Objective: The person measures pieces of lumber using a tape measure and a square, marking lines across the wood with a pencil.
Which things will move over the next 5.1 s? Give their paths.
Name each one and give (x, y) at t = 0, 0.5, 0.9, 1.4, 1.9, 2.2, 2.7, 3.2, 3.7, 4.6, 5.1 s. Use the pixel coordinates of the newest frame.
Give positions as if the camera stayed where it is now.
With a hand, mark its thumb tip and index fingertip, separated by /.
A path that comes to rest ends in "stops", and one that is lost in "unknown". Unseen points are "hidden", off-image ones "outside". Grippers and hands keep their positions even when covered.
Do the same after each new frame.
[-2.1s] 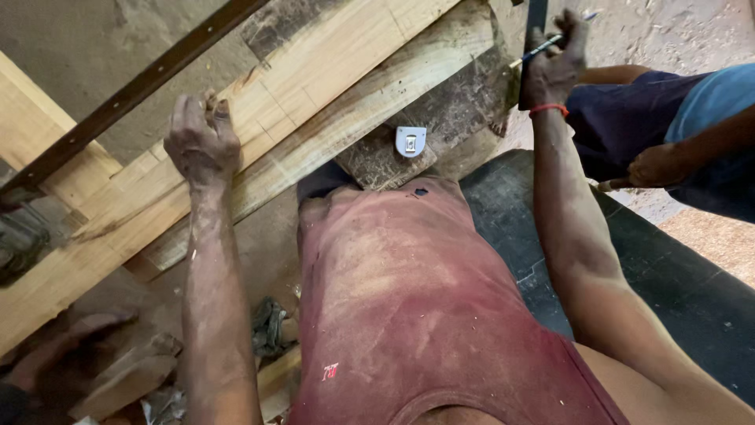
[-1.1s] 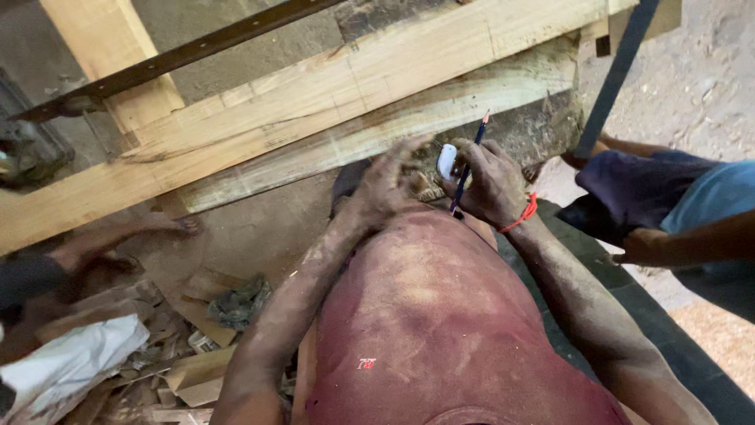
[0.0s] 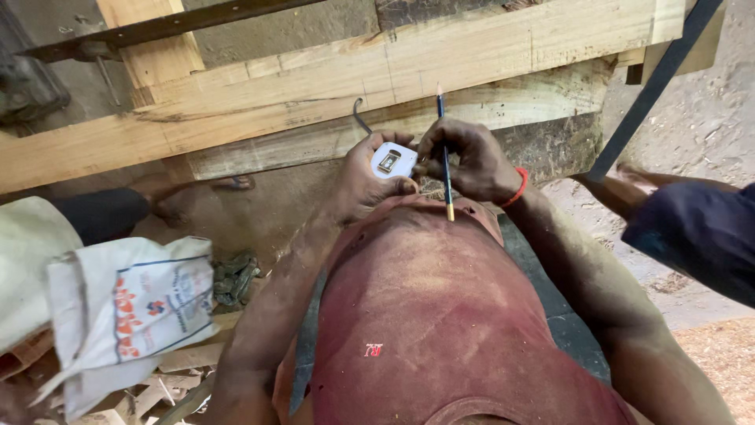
dark blue pencil: (445, 153) (483, 113) (470, 71) (466, 67) (463, 67) (464, 69) (469, 68) (469, 67) (469, 70) (467, 73) (467, 66)
small white tape measure: (393, 162) (327, 146) (303, 109) (317, 105) (320, 106) (326, 107) (329, 106) (338, 104) (339, 105) (334, 110) (342, 118)
left hand: (419, 188)/(410, 142) (362, 145)/(327, 138) (324, 106)/(297, 97) (335, 105)/(311, 93) (339, 105)/(311, 94) (343, 106)/(311, 91) (345, 107)/(312, 92) (351, 107)/(317, 92) (353, 107)/(316, 95) (352, 114)/(321, 103) (360, 116)/(336, 114)
right hand: (417, 169)/(423, 157) (460, 110)/(460, 110) (455, 73)/(455, 77) (449, 73)/(451, 76) (447, 75)/(449, 76) (450, 76)/(451, 77) (452, 79)/(452, 75) (455, 81)/(453, 76) (454, 83)/(453, 78) (456, 85)/(457, 75) (455, 75)/(459, 74)

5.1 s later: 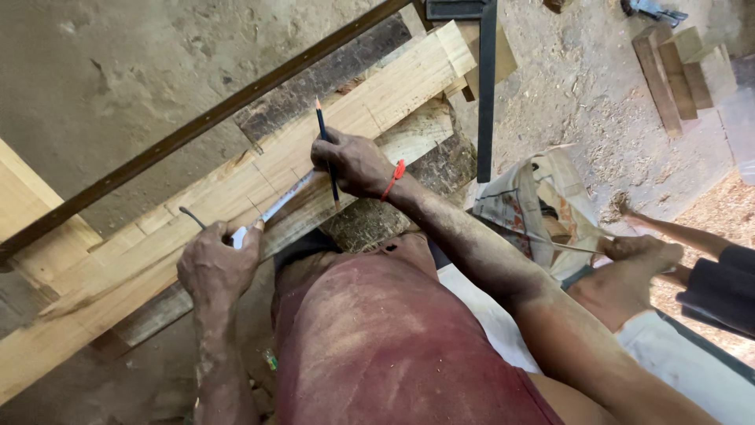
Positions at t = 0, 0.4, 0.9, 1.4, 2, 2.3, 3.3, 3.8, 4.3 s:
dark blue pencil: (327, 153) (315, 186) (306, 205) (338, 213) (340, 215) (456, 76) (469, 73) (475, 149) (476, 155)
small white tape measure: (241, 237) (251, 237) (277, 238) (281, 257) (286, 257) (246, 264) (210, 247) (210, 224) (218, 219)
long pale wooden plank: (224, 210) (224, 210) (224, 210) (224, 210) (224, 210) (224, 210) (189, 212) (227, 232) (236, 236)
wide weathered wooden board: (301, 218) (301, 218) (301, 218) (301, 218) (301, 218) (301, 218) (296, 199) (293, 253) (295, 254)
left hand: (258, 227)/(237, 233) (266, 226)/(248, 233) (280, 236)/(278, 237) (295, 247)/(287, 247) (301, 251)/(292, 255) (266, 253)/(257, 258) (227, 234)/(219, 241) (231, 209)/(219, 219) (239, 210)/(227, 220)
right hand: (321, 163)/(322, 162) (309, 198)/(308, 191) (296, 227)/(300, 210) (328, 225)/(325, 214) (328, 227)/(329, 221) (433, 76)/(437, 78) (449, 60)/(469, 66) (458, 134)/(477, 138) (465, 140)/(480, 148)

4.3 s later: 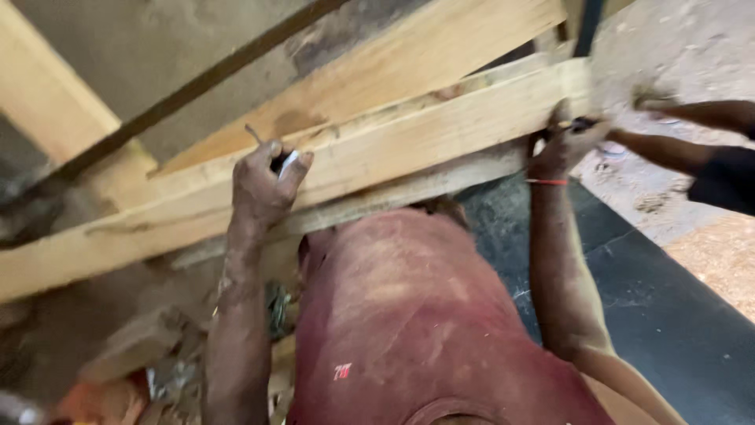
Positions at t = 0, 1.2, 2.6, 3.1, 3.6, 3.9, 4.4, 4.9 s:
dark blue pencil: (574, 125) (387, 195) (480, 49) (539, 85) (506, 148) (484, 144) (467, 142) (471, 143)
small white tape measure: (287, 163) (350, 214) (261, 135) (276, 136) (316, 108) (444, 83) (448, 83) (451, 80)
long pale wooden plank: (301, 179) (293, 153) stops
wide weathered wooden board: (354, 204) (350, 177) stops
left hand: (309, 158)/(295, 164) (375, 215)/(338, 196) (287, 128)/(266, 127) (305, 137)/(291, 127) (342, 116)/(328, 107) (440, 73)/(435, 63) (440, 55)/(445, 60) (434, 56)/(447, 59)
right hand: (566, 105)/(582, 117) (368, 205)/(372, 195) (460, 42)/(462, 39) (511, 86)/(508, 90) (484, 138)/(489, 137) (471, 133)/(471, 129) (457, 126)/(462, 132) (462, 126)/(467, 131)

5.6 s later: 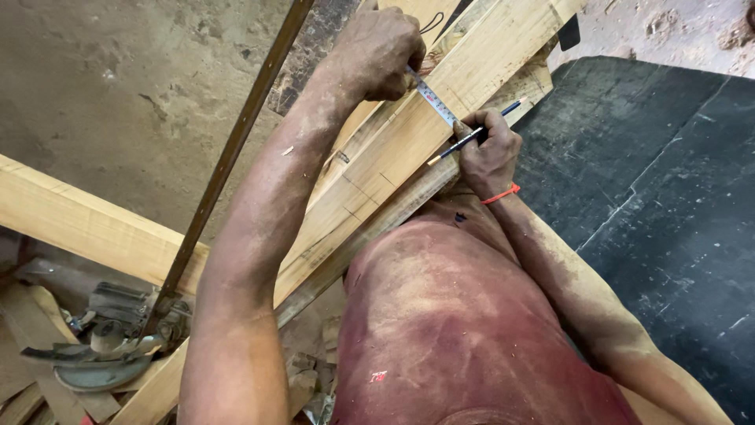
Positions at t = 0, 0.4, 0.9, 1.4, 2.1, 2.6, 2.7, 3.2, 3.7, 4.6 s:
dark blue pencil: (477, 131) (476, 133) (476, 129) (475, 127) (413, 154) (386, 129) (385, 127) (380, 123) stops
small white tape measure: (419, 83) (423, 85) (422, 86) (425, 90) (327, 199) (303, 226) (305, 226) (307, 212) (311, 200) (313, 195)
left hand: (392, 76)/(414, 69) (405, 80)/(415, 76) (405, 78)/(416, 76) (404, 81)/(417, 78) (341, 192)/(331, 192) (317, 212)/(308, 215) (319, 210)/(308, 215) (313, 200)/(300, 207) (313, 200)/(302, 206) (316, 191)/(304, 200)
right hand: (459, 121)/(466, 124) (463, 121)/(468, 124) (463, 120)/(468, 122) (465, 118)/(471, 115) (407, 150)/(396, 152) (382, 140)/(379, 145) (386, 136)/(378, 142) (383, 134)/(373, 139) stops

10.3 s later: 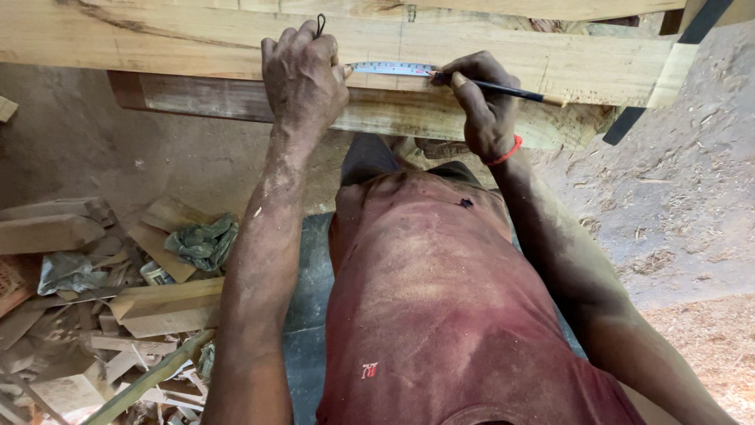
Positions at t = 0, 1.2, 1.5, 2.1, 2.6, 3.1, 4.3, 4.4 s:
dark blue pencil: (500, 89) (481, 101) (484, 100) stops
right hand: (461, 75)/(448, 73) (438, 83)/(437, 76) stops

